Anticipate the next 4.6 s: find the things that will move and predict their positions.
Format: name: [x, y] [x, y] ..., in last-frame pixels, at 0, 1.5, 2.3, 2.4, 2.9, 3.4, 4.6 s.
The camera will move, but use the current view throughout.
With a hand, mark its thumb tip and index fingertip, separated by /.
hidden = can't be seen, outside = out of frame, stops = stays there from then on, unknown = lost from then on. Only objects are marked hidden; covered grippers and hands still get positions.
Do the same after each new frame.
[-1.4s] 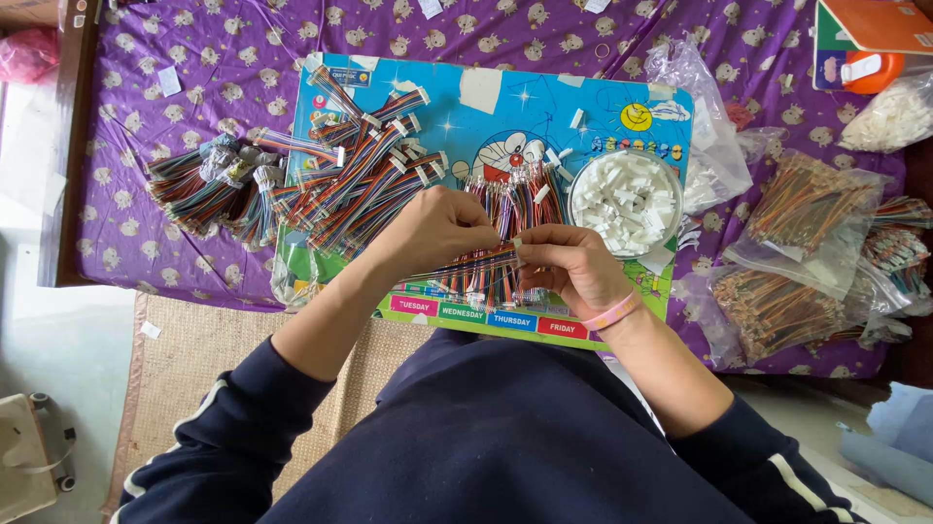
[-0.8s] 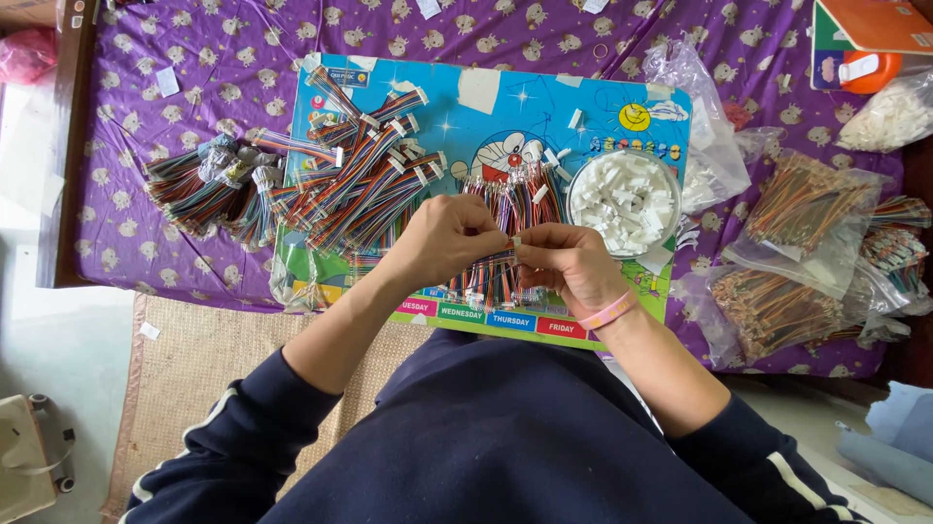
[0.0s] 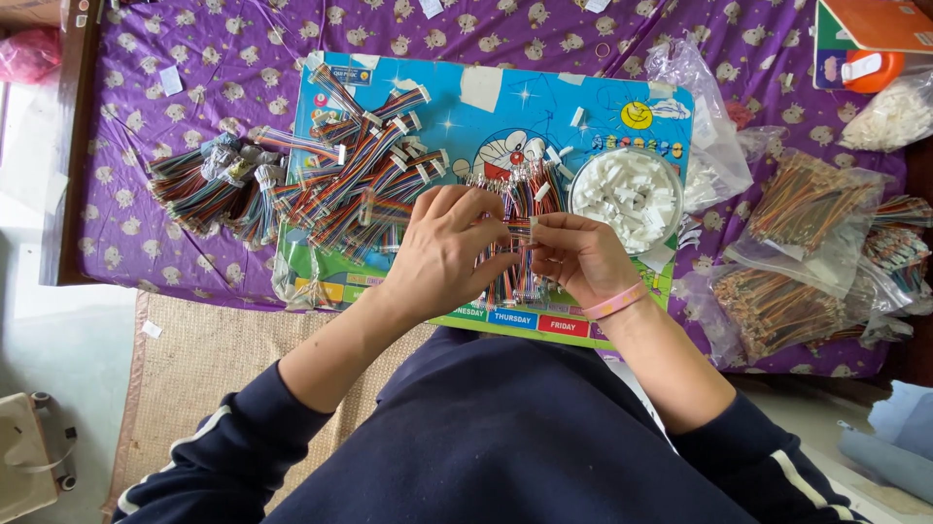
multicolored ribbon cable: [440, 240] [433, 260] hidden hidden hidden hidden hidden
multicolored ribbon cable: hidden hidden hidden hidden [532, 252] [495, 206] [526, 133]
handful of white plastic connectors: hidden hidden hidden hidden [605, 197] [628, 177] hidden
small white connector housing: [532, 229] [512, 246] hidden hidden hidden hidden hidden
left hand: [515, 255]/[498, 248] [503, 250]/[489, 261] [581, 286]/[579, 269] [594, 288]/[597, 265] [562, 236]/[569, 239] [474, 194]/[492, 194] [560, 218]/[562, 209]
right hand: [540, 230]/[534, 227] [515, 253]/[511, 246] [580, 200]/[595, 176] [582, 201]/[596, 179] [591, 198]/[601, 188] [612, 174]/[621, 182] [553, 228]/[546, 235]

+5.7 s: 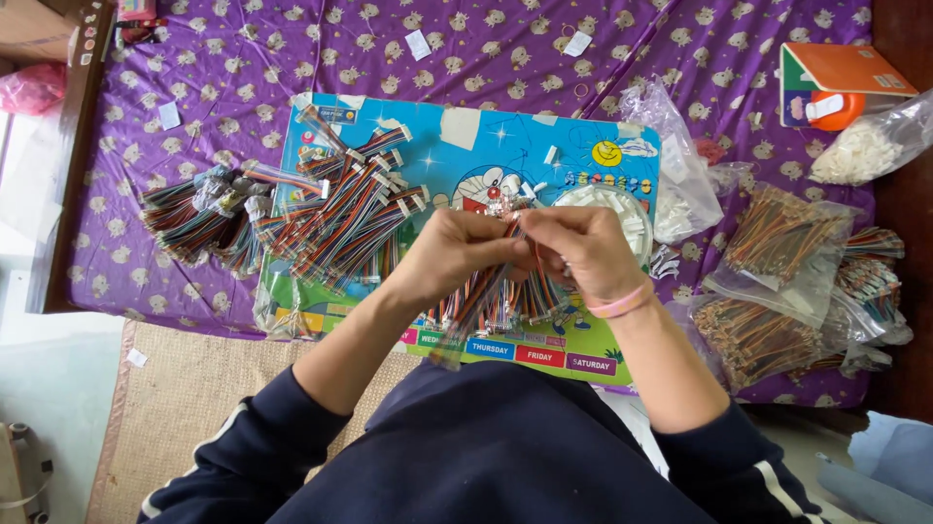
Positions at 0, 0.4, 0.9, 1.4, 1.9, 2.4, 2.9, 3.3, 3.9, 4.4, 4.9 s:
multicolored ribbon cable: [480, 291] [470, 301] [453, 290] [448, 296] [444, 297] [427, 288] [423, 287] [420, 290] [418, 283] [422, 282] [415, 264]
handful of white plastic connectors: hidden hidden hidden [535, 256] [534, 270] [552, 278] [549, 283] [542, 290] hidden hidden hidden
left hand: [530, 242]/[531, 254] [517, 249]/[509, 262] [510, 240]/[514, 251] [502, 264]/[502, 274] [494, 266]/[502, 276] [484, 278]/[488, 285] [483, 279]/[485, 286] [481, 286]/[482, 292] [478, 267]/[481, 286] [489, 274]/[493, 288] [486, 264]/[477, 279]
right hand: [526, 222]/[514, 221] [508, 214]/[502, 230] [505, 218]/[498, 221] [522, 237]/[502, 226] [502, 251]/[491, 240] [513, 261]/[498, 251] [507, 267]/[496, 255] [498, 272]/[495, 264] [496, 271]/[497, 261] [501, 278]/[498, 269] [498, 261]/[496, 253]

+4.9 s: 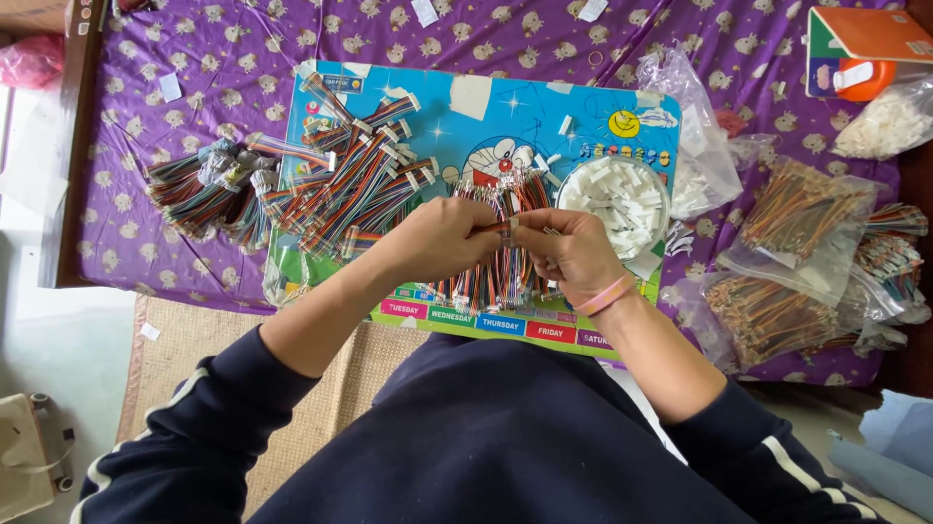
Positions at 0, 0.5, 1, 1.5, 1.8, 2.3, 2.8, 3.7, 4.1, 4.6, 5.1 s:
multicolored ribbon cable: [427, 237] [429, 232] [381, 202] hidden hidden hidden hidden hidden hidden hidden hidden
multicolored ribbon cable: hidden hidden hidden hidden hidden [549, 243] [535, 213] [477, 182] [485, 259] [480, 276] [470, 259]
left hand: [501, 237]/[491, 253] [500, 231]/[487, 245] [449, 177]/[445, 179] [540, 268]/[524, 266] [537, 270]/[521, 270] [541, 277]/[543, 267] [550, 240]/[551, 264] [463, 117]/[479, 112] [525, 214]/[521, 227] [531, 223]/[527, 243] [529, 204]/[533, 215]
right hand: [512, 235]/[511, 227] [513, 231]/[515, 224] [544, 184]/[538, 196] [551, 291]/[582, 293] [558, 292]/[578, 287] [567, 282]/[583, 285] [559, 250]/[558, 262] [514, 271]/[510, 272] [542, 180]/[535, 197] [538, 178]/[528, 205] [526, 175]/[522, 181]

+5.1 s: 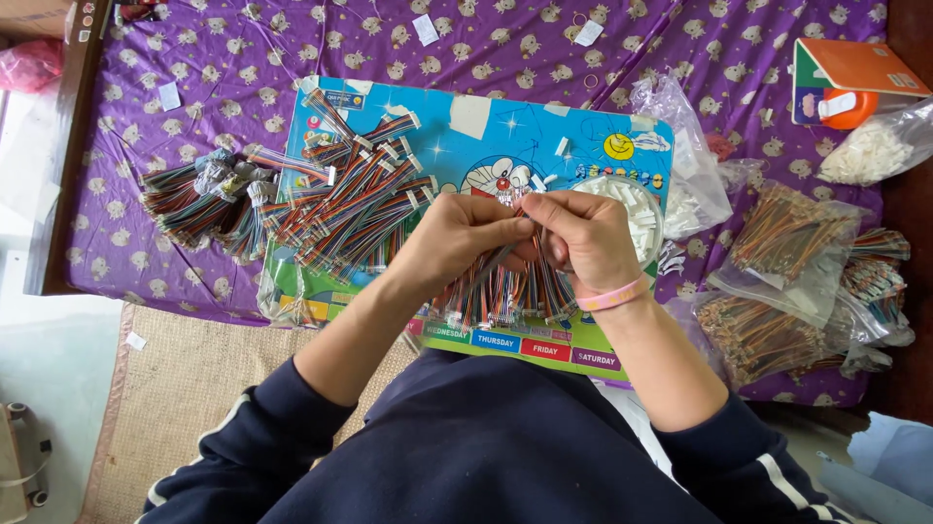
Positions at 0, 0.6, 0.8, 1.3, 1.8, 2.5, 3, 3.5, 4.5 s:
multicolored ribbon cable: [469, 278] [464, 281] [462, 277] [466, 287] [456, 285] [442, 274] [446, 274] [440, 275] [440, 265]
handful of white plastic connectors: [570, 266] [557, 269] [562, 268] [550, 256] [565, 275] [580, 277] [585, 278] [582, 281] hidden
left hand: [530, 226]/[533, 237] [532, 226]/[534, 233] [523, 225]/[525, 234] [522, 254]/[524, 261] [518, 262]/[518, 271] [506, 274]/[510, 277] [507, 273]/[510, 278] [506, 273]/[509, 278] [512, 261]/[517, 279]
right hand: [526, 198]/[523, 202] [524, 197]/[519, 217] [527, 197]/[520, 215] [530, 223]/[521, 212] [522, 250]/[510, 238] [536, 263]/[521, 249] [538, 264]/[523, 247] [534, 262]/[522, 251] [523, 262]/[518, 249]

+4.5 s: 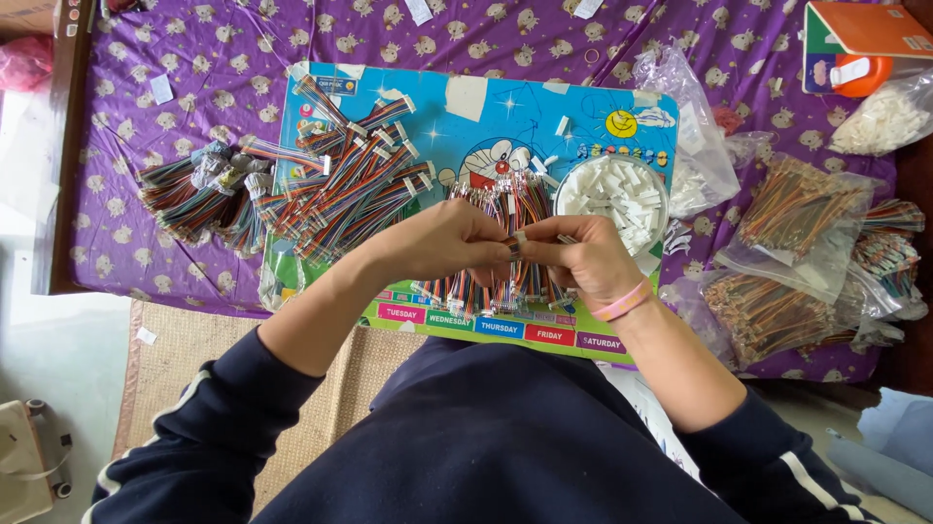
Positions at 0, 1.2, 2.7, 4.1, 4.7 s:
multicolored ribbon cable: [437, 255] [431, 243] [433, 223] hidden hidden
left hand: [511, 249]/[517, 267] [505, 239]/[504, 248] [501, 247]/[492, 248] [550, 242]/[557, 268] [532, 224]/[540, 245]
right hand: [523, 249]/[518, 236] [516, 245]/[518, 233] [518, 240]/[519, 232] [541, 259]/[536, 266] [524, 252]/[529, 264]

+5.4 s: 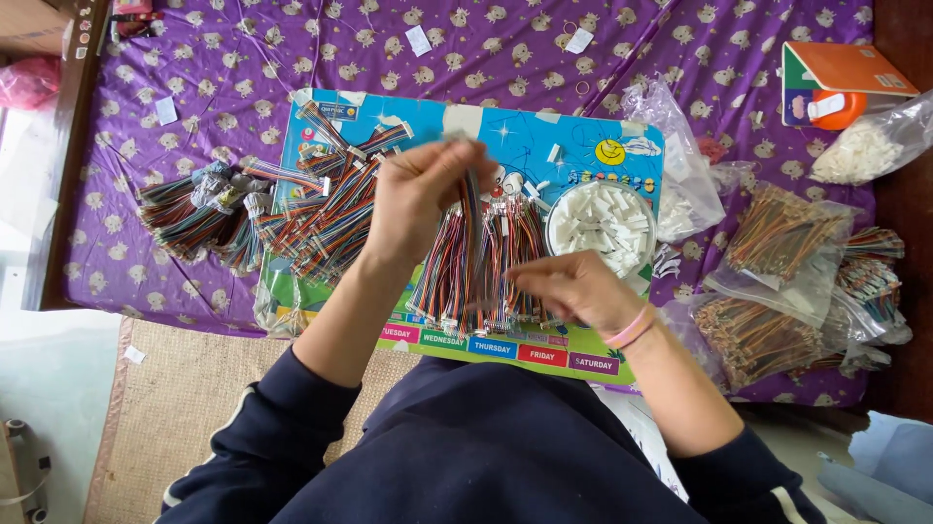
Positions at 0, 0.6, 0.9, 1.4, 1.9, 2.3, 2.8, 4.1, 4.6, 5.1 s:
multicolored ribbon cable: [474, 226] [481, 300] [474, 295] [459, 306] [443, 296] [441, 291] [439, 290] [437, 302] stops
handful of white plastic connectors: hidden hidden hidden [551, 286] [568, 297] [572, 296] [572, 294] [571, 308] stops
left hand: [466, 144]/[484, 148] [533, 250]/[536, 256] [521, 244]/[525, 252] [511, 275]/[514, 278] [508, 290]/[513, 296] [499, 292]/[502, 297] [499, 290]/[502, 294] [498, 304]/[504, 308] stops
right hand: [520, 280]/[512, 285] [518, 222]/[512, 223] [521, 213]/[514, 220] [523, 258]/[515, 244] [521, 280]/[512, 268] [531, 280]/[519, 267] [530, 276]/[517, 265] [528, 294]/[517, 286] [520, 294]/[509, 283] [525, 294]/[518, 286]

